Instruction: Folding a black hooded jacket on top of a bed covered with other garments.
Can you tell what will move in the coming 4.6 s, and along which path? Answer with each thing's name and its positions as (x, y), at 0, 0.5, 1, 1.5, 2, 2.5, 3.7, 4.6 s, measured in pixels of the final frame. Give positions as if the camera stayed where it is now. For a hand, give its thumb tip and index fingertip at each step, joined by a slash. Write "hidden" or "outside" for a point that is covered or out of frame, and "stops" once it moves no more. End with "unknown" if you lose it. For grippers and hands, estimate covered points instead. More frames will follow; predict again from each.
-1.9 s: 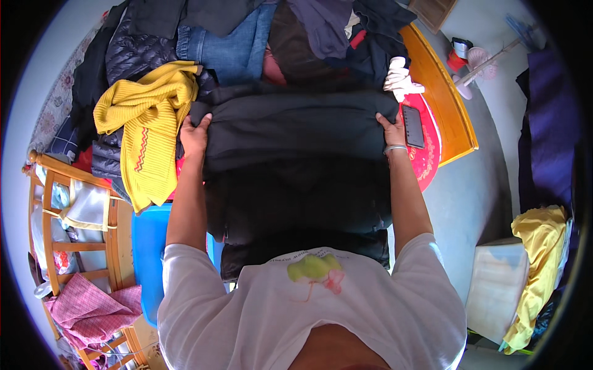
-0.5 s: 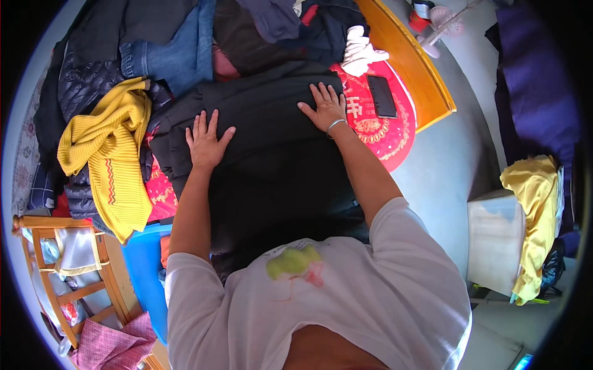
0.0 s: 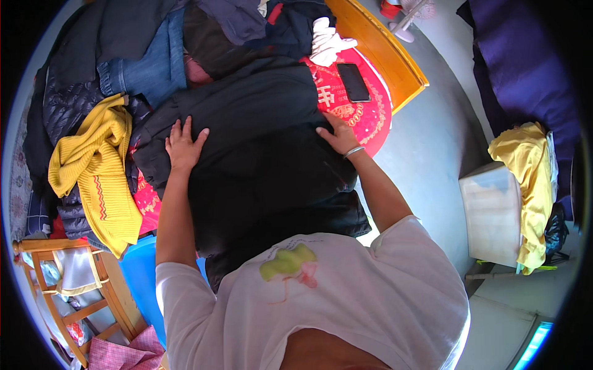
black hooded jacket: (259, 165) (259, 158) (259, 158) (259, 158) (259, 158) (259, 158) (253, 173) (259, 187)
left hand: (207, 131)/(188, 117) outside outside outside outside outside (247, 273)/(235, 250) (242, 273)/(240, 247)
right hand: (317, 131)/(323, 109) (356, 115)/(371, 98) (355, 115)/(366, 97) (355, 115)/(365, 97) (353, 118)/(365, 98) (353, 124)/(367, 105) (349, 200)/(347, 191) (323, 251)/(311, 234)

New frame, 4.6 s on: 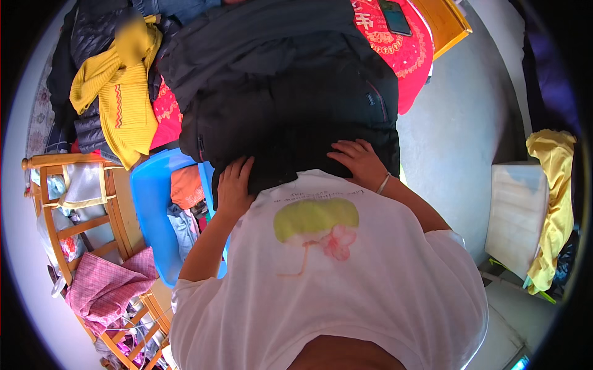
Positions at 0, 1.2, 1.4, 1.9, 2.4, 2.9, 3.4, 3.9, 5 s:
black hooded jacket: (283, 92) (291, 124) (284, 116) (281, 94) (273, 86) (273, 88) (274, 86) (274, 87) (279, 86)
left hand: (250, 189)/(252, 157) (251, 239)/(255, 226) (259, 127)/(252, 107) (293, 157)/(286, 134) (305, 165)/(303, 150) (297, 166)/(299, 158) (294, 163)/(297, 158) (295, 165)/(299, 161) (250, 65)/(254, 72)
right hand: (342, 179)/(333, 155) (372, 209)/(351, 183) (311, 117)/(306, 90) (320, 127)/(313, 105) (316, 166)/(308, 155) (299, 160)/(299, 148) (306, 143)/(298, 139) (297, 142)/(296, 141) (283, 50)/(290, 53)

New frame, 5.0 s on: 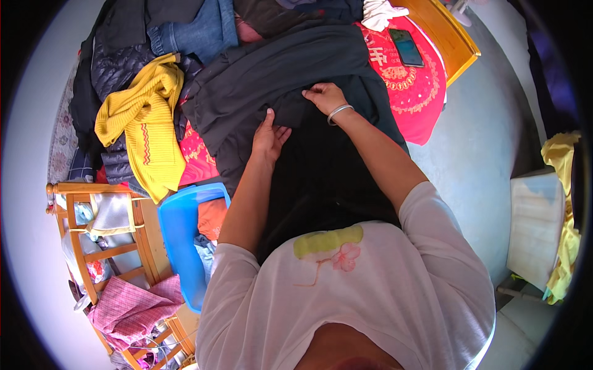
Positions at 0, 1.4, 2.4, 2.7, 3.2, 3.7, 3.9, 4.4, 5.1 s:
black hooded jacket: (301, 129) (295, 130) (295, 125) (293, 126) (286, 132) (289, 123) (289, 119) (290, 120) (302, 126)
left hand: (273, 109)/(276, 114) (255, 124)/(265, 125) (228, 106)/(209, 100) (209, 101)/(197, 104) (194, 89)/(197, 90) (202, 100)/(203, 103) (206, 101)/(202, 105) (205, 103)/(203, 106) (204, 108)/(195, 118)
right hand: (303, 93)/(310, 95) (318, 97)/(320, 101) (334, 63)/(347, 44) (369, 71)/(366, 72) (343, 63)/(344, 65) (343, 71)/(340, 71) (337, 67)/(337, 64) (338, 65)/(337, 64) (373, 70)/(375, 72)

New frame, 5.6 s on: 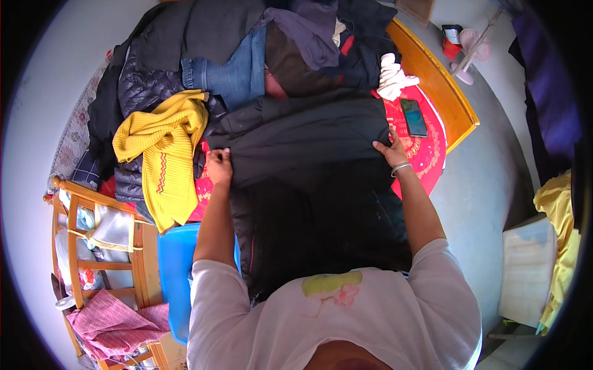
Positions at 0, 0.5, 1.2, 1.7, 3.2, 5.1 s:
left hand: (226, 147)/(221, 152) (296, 148)/(287, 130) (270, 138)/(253, 125) (272, 175)/(273, 142) (251, 148)/(235, 137) (245, 193)/(231, 177)
right hand: (371, 141)/(385, 125) (299, 149)/(303, 133) (361, 129)/(373, 115) (296, 195)/(283, 178) (363, 125)/(375, 115) (380, 163)/(390, 142)

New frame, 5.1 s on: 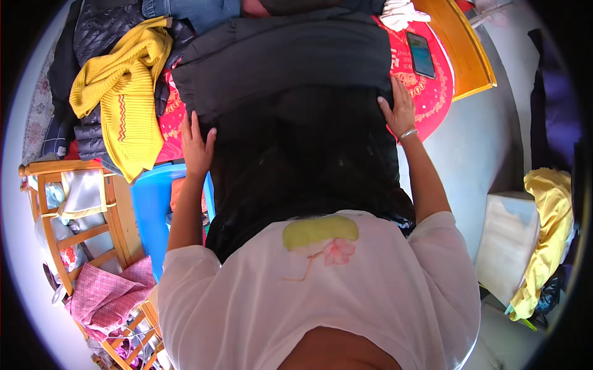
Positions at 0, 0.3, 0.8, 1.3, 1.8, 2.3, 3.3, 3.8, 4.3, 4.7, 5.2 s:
black hooded jacket: (296, 111) (298, 119) (299, 116) (302, 116) (300, 117) (294, 129) (299, 123) (281, 137) (285, 128) (284, 127) (283, 142)
left hand: (214, 125)/(198, 108) (291, 184)/(293, 170) (304, 209)/(306, 205) (303, 210)/(309, 205) (308, 215)/(307, 215) (307, 224)/(320, 217) (302, 227)/(318, 222) (311, 222)/(322, 220) (217, 200)/(220, 193) (239, 253)/(237, 239) (259, 259)/(257, 235)
right hand: (378, 96)/(391, 75) (332, 178)/(321, 160) (315, 196)/(301, 194) (317, 201)/(308, 201) (293, 194)/(290, 194) (325, 161)/(322, 145) (385, 182)/(380, 182) (400, 164)/(403, 155) (276, 213)/(255, 192) unknown

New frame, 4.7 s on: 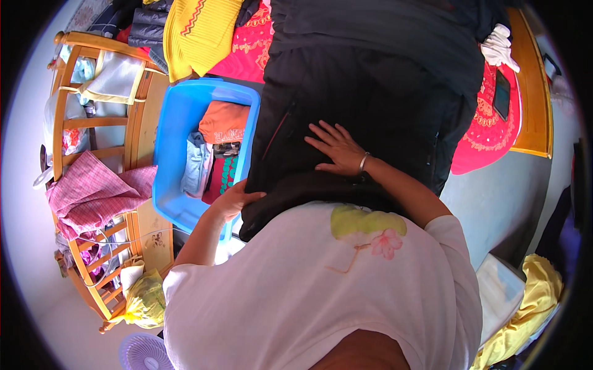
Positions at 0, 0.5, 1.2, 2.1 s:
black hooded jacket: (363, 91) (370, 100) (380, 109) (370, 97)
left hand: (264, 193)/(265, 179) (293, 206)/(301, 180) (305, 205)/(318, 193) (361, 134)/(354, 123)

